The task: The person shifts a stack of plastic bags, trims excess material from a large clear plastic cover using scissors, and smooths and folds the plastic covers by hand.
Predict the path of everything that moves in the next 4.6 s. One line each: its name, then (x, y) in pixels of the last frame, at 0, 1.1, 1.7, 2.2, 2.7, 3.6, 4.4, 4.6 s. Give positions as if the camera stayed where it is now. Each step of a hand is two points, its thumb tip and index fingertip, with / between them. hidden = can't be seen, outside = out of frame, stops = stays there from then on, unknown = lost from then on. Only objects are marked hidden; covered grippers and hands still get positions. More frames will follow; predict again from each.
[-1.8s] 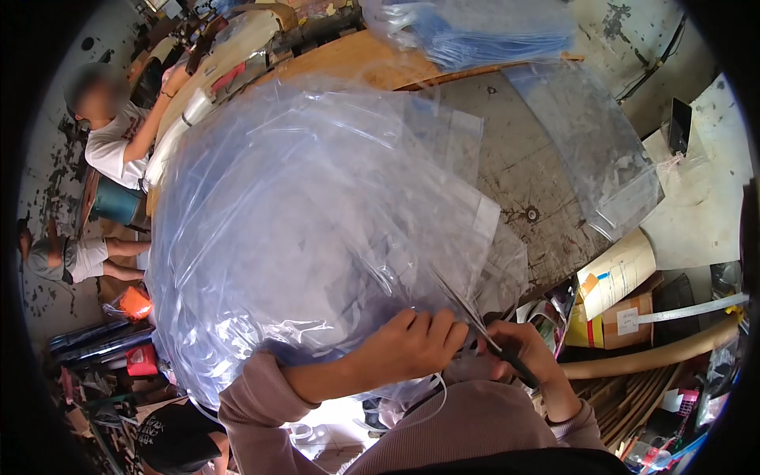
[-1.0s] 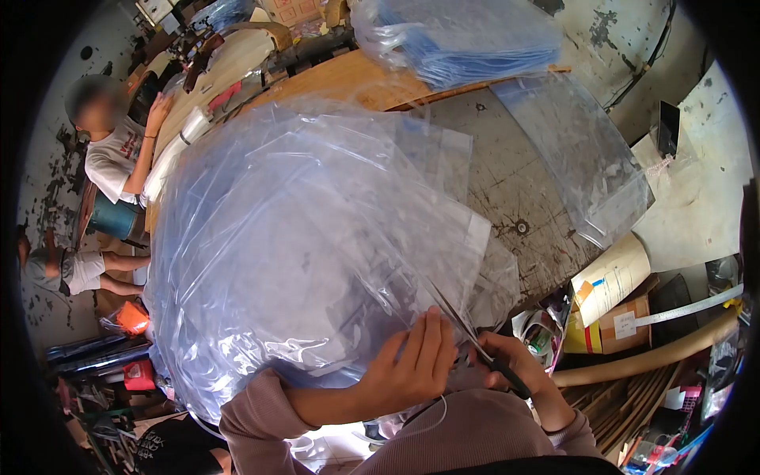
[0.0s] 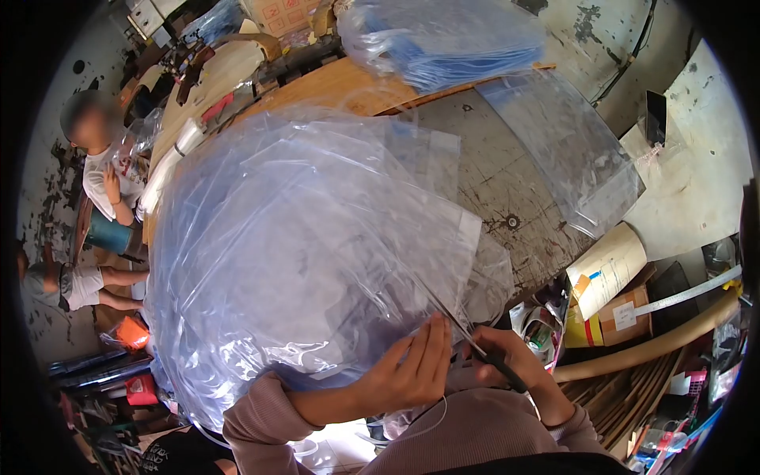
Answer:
black-handled scissors: (468, 338) (523, 219) (523, 219) (523, 219) (523, 219) (532, 241) (505, 390) (494, 381)
clear plastic cover: (315, 277) (310, 277) (316, 273) (319, 274) (315, 281) (328, 271) stops
left hand: (444, 348)/(435, 324) (432, 359)/(412, 369) (441, 364)/(420, 370) (441, 365)/(430, 364) (437, 354)/(424, 359) (434, 333)/(442, 313) (431, 334)/(438, 326) (438, 335)/(443, 322)
right hand: (469, 379)/(467, 355) (497, 297)/(515, 262) (455, 351)/(444, 332) (453, 345)/(444, 334) (455, 328)/(449, 318) (535, 282)/(549, 252) (511, 421)/(510, 402) (495, 417)/(492, 393)

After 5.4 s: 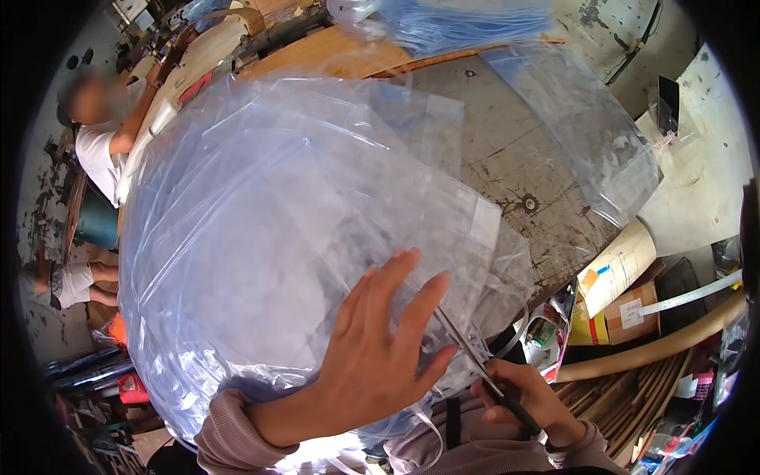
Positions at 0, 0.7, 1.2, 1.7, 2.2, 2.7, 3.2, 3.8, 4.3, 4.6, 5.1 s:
black-handled scissors: (479, 367) (476, 361) (478, 363) (480, 363) (483, 364) (482, 368) (526, 358) (494, 390) (481, 388) stops
clear plastic cover: (297, 271) (294, 270) (300, 266) (296, 267) (294, 270) (294, 269) (297, 281) (281, 282) (285, 273) stops
left hand: (437, 351)/(437, 274) (445, 349)/(436, 271) (449, 352)/(441, 274) (459, 355)/(441, 277) (460, 355)/(439, 277) (447, 355)/(449, 281) (434, 342)/(444, 317) (407, 342)/(418, 338) (418, 339)/(424, 329) (411, 339)/(428, 338) (426, 341)/(430, 334)
right hand: (475, 420)/(475, 388) (484, 423)/(477, 389) (480, 425)/(475, 376) (483, 426)/(478, 380) (484, 425)/(478, 382) (490, 423)/(472, 385) (543, 411)/(500, 378) (507, 442)/(469, 400) (498, 439)/(464, 402) (497, 440)/(468, 402) (491, 439)/(468, 398)

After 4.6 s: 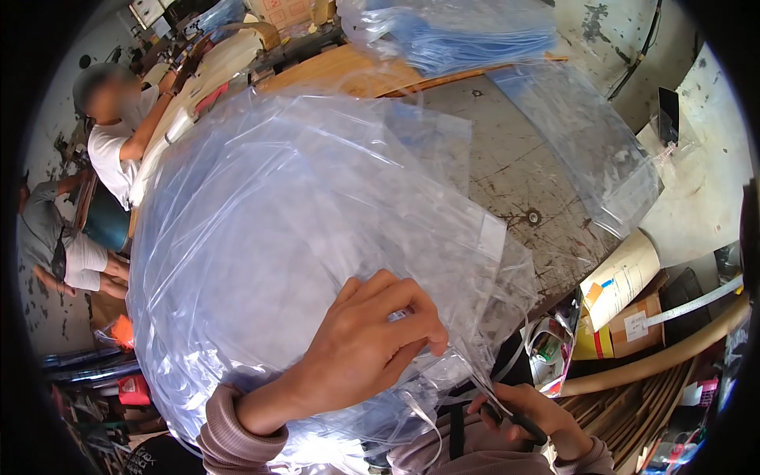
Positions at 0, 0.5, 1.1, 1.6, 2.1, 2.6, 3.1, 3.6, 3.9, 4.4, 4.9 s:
black-handled scissors: (487, 389) (487, 388) (490, 382) (499, 374) (495, 370) (494, 370) (491, 371) (486, 371) (488, 377) (481, 377) (477, 375)
left hand: (420, 342)/(437, 340) (434, 344)/(438, 336) (429, 338)/(444, 324) (434, 341)/(439, 330) (437, 340)/(431, 325) (438, 341)/(448, 285) (437, 341)/(448, 281) (438, 340)/(445, 281) (426, 340)/(438, 286) (448, 365)/(457, 290) (449, 363)/(450, 280)
right hand: (501, 443)/(473, 407) (496, 442)/(473, 403) (506, 443)/(481, 406) (513, 434)/(496, 395) (509, 429)/(496, 395) (502, 424)/(493, 388) (494, 424)/(489, 385) (480, 421)/(482, 387) (495, 433)/(484, 401) (481, 438)/(477, 402) (471, 437)/(473, 386)

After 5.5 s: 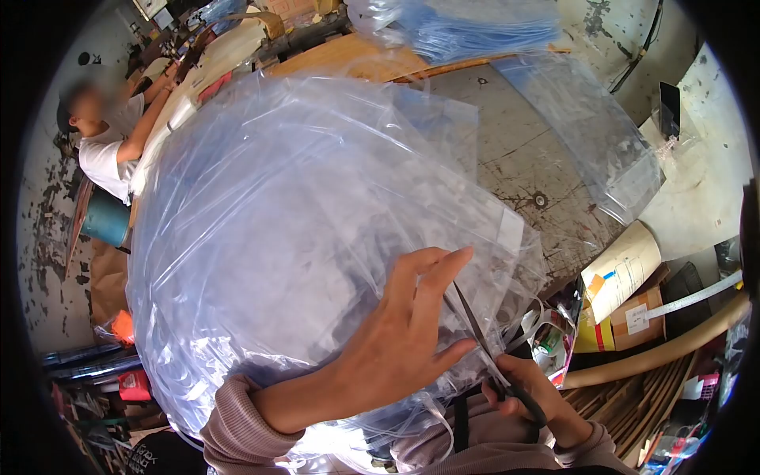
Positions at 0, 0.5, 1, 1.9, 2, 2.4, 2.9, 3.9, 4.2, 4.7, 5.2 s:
black-handled scissors: (489, 361) (509, 379) (502, 373) (506, 371) (507, 370) (504, 370) (502, 370) (502, 372) (498, 370) (503, 378) (488, 366)
left hand: (461, 346)/(459, 247) (466, 351)/(466, 340) (462, 350)/(462, 342) (453, 348)/(470, 343) (453, 346)/(470, 341) (454, 350)/(469, 343) (456, 343)/(460, 349) (457, 349)/(461, 341) (443, 344)/(456, 330) (438, 359)/(432, 347) (452, 351)/(432, 341)
right hand: (498, 416)/(478, 374) (538, 424)/(489, 397) (518, 425)/(485, 390) (542, 407)/(481, 395) (542, 407)/(483, 394) (536, 411)/(481, 394) (533, 412)/(481, 393) (525, 413)/(480, 391) (518, 412)/(475, 389) (536, 424)/(487, 411) (496, 433)/(486, 389)

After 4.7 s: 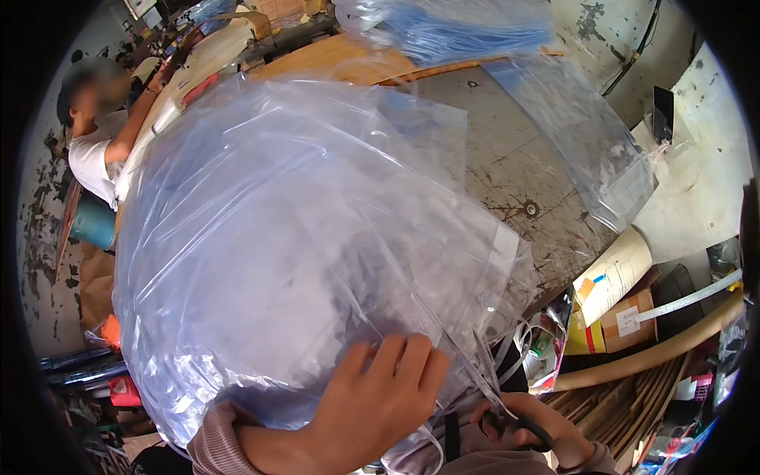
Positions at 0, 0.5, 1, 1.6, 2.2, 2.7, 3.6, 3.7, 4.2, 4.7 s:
black-handled scissors: (493, 392) (477, 379) (476, 378) (475, 375) (475, 375) (475, 376) (588, 278) (595, 232) (529, 203) (529, 203)
left hand: (425, 374)/(418, 363) (439, 365)/(418, 357) (439, 367)/(417, 360) (441, 365)/(419, 361) (441, 366)/(417, 361) (441, 366)/(417, 361) (450, 376)/(470, 360) (460, 385)/(470, 361) (458, 429)/(449, 408) (450, 415)/(442, 407)
right hand: (526, 438)/(477, 423) (486, 446)/(475, 400) (475, 441)/(477, 390) (472, 442)/(471, 398) (471, 435)/(470, 392) (473, 434)/(476, 382) (565, 341)/(578, 281) (569, 303)/(590, 250) (552, 253)/(567, 231) (469, 394)/(453, 382)

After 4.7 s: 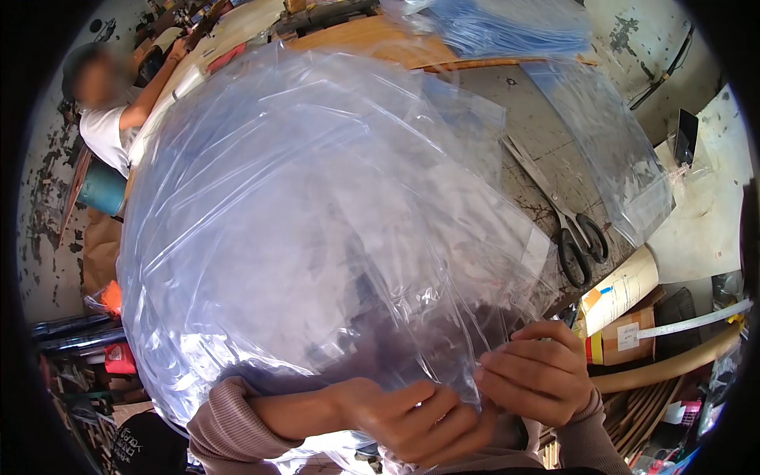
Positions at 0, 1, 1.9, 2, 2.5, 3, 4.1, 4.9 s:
clear plastic cover: (327, 271) (325, 275) (332, 281) (332, 284) (323, 269) (324, 259) (320, 259) (508, 423)
left hand: (472, 410)/(463, 401) (463, 403)/(456, 409) (473, 408)/(461, 409) (473, 407)/(456, 415) (467, 388)/(463, 385) (482, 408)/(439, 387) (472, 403)/(477, 381) (329, 427)/(306, 421)
right hand: (492, 390)/(480, 377) (593, 211)/(598, 206) (482, 365)/(482, 359) (482, 361)/(481, 358) (478, 334)/(477, 322) (485, 331)/(470, 304) (484, 378)/(459, 320) (608, 349)/(622, 315)

